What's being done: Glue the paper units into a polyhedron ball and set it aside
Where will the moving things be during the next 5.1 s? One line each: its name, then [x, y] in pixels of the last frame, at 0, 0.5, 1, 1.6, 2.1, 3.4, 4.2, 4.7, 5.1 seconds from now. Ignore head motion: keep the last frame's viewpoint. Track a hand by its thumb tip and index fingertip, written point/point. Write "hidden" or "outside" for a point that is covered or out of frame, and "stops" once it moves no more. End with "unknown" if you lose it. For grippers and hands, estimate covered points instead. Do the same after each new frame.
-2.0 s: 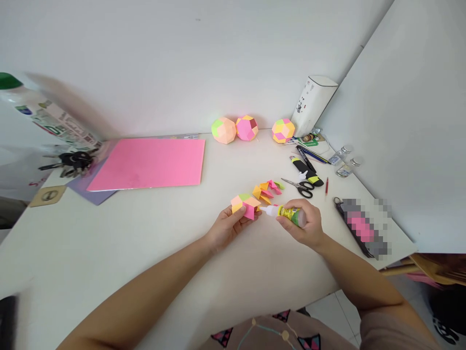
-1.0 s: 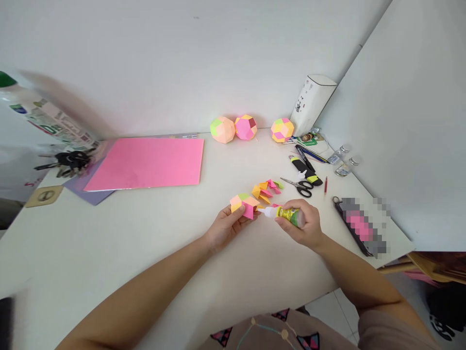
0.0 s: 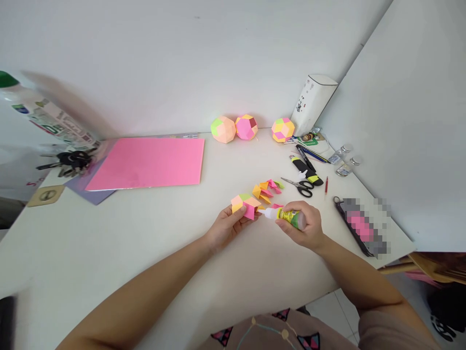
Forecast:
small glue bottle with yellow-green label: [286, 217] [289, 212] [288, 211] [289, 212] [287, 221] [292, 214] [291, 212] [291, 208] [293, 208]
right hand: [278, 219]/[285, 212] [283, 213]/[288, 208] [282, 213]/[288, 207] [283, 212]/[289, 207] [276, 225]/[287, 212] [284, 217]/[292, 208] [283, 217]/[291, 206] [284, 212]/[291, 203] [286, 211]/[293, 202]

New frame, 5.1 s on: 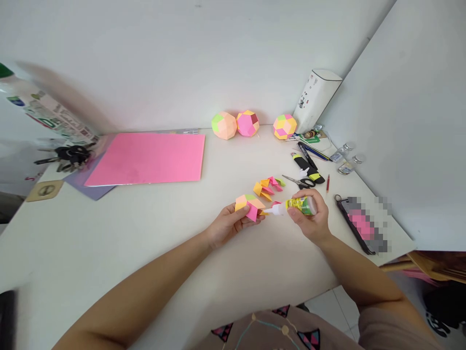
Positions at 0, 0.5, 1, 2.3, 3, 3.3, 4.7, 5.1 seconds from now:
small glue bottle with yellow-green label: [295, 205] [295, 206] [295, 205] [291, 194] [287, 200] [287, 203] [285, 199] [285, 199]
right hand: [288, 208]/[295, 200] [287, 208]/[293, 199] [288, 207]/[294, 200] [300, 194]/[293, 195] [287, 214]/[282, 199] [280, 217]/[282, 201] [286, 210]/[287, 186] [358, 222]/[364, 202]

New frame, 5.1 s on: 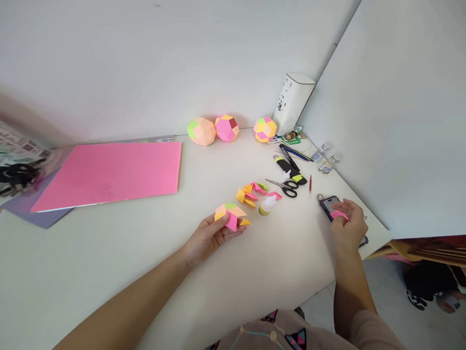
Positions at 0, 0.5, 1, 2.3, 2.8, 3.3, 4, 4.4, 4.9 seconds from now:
small pink paper square: [339, 215] [340, 215] [338, 218] [316, 225] [320, 228] stops
smartphone in black case: [342, 219] [342, 219] [342, 219] [342, 219] [342, 220] [343, 213] [345, 208] stops
right hand: [339, 219]/[343, 199] [339, 217]/[342, 199] [333, 219]/[341, 209] [318, 229]/[314, 226] [332, 224]/[349, 210] [334, 216]/[343, 200] [269, 258]/[266, 242] [243, 231]/[245, 227] [246, 226]/[246, 227]

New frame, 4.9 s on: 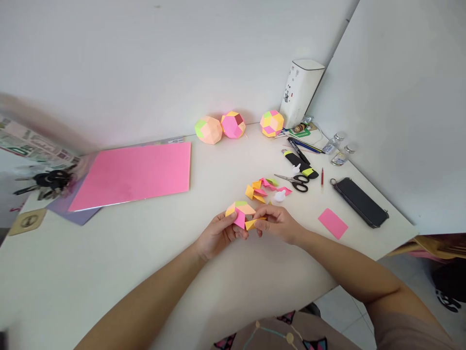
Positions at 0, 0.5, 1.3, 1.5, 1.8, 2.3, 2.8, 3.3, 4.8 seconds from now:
left hand: [238, 212]/[248, 221] [240, 214]/[250, 219] [242, 216]/[248, 223] [242, 215]/[248, 224] [244, 217]/[248, 226] [243, 217]/[246, 226] [243, 218]/[245, 228] [244, 218]/[246, 226] [250, 227]/[249, 228]
right hand: [255, 223]/[256, 223] [255, 222]/[256, 222] [254, 222]/[254, 223] [253, 224]/[253, 226] [252, 226]/[254, 226] [252, 227]/[254, 228] [251, 228]/[254, 228] [251, 227]/[255, 229] [249, 232]/[254, 228]

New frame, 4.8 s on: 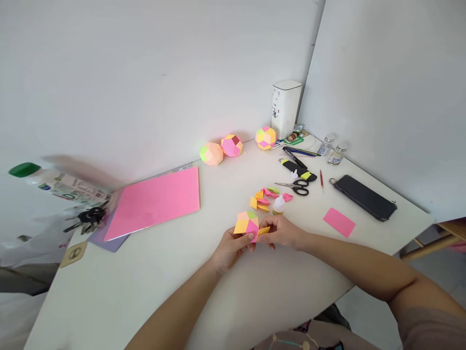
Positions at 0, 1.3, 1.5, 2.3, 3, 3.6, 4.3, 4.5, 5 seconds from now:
left hand: [255, 233]/[256, 235] [258, 235]/[254, 240] [259, 236]/[257, 238] [256, 233]/[254, 236] [249, 226]/[253, 232] stops
right hand: [256, 239]/[261, 235] [257, 233]/[261, 234] [257, 234]/[262, 235] [258, 225]/[263, 225] [258, 223]/[262, 229] [257, 226]/[260, 231] [257, 234]/[259, 229] [256, 234]/[256, 227] [257, 235]/[255, 234]

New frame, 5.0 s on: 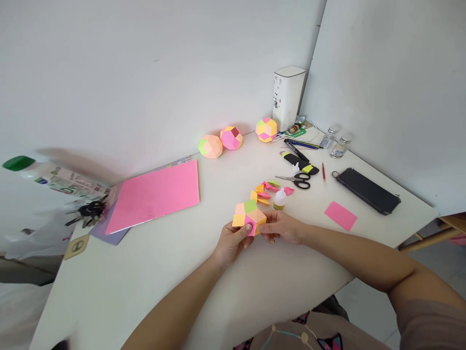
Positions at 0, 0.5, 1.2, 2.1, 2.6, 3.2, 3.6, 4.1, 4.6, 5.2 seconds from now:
partly assembled multicolored paper ball: [249, 217] [250, 218] [254, 212] [263, 244] [258, 241] [255, 240] [255, 238] [255, 237] [260, 243] [259, 246]
small glue bottle with yellow-green label: [280, 199] [280, 199] [280, 199] [280, 199] [280, 199] [267, 201] [277, 204] [274, 205] [273, 209] [274, 209]
left hand: [251, 223]/[249, 234] [254, 226]/[251, 233] [238, 219]/[255, 222] [261, 241]/[257, 242] [255, 231]/[254, 237] [253, 227]/[252, 233] [252, 226]/[252, 227] [250, 227]/[251, 232] [255, 236]/[259, 236] [256, 236]/[259, 239]
right hand: [257, 228]/[256, 228] [256, 230]/[256, 231] [260, 222]/[261, 224] [259, 231]/[261, 230] [279, 215]/[289, 225] [265, 212]/[260, 193] [272, 213]/[275, 198] [273, 197]/[274, 201] [268, 195]/[274, 208] [269, 193]/[278, 208]

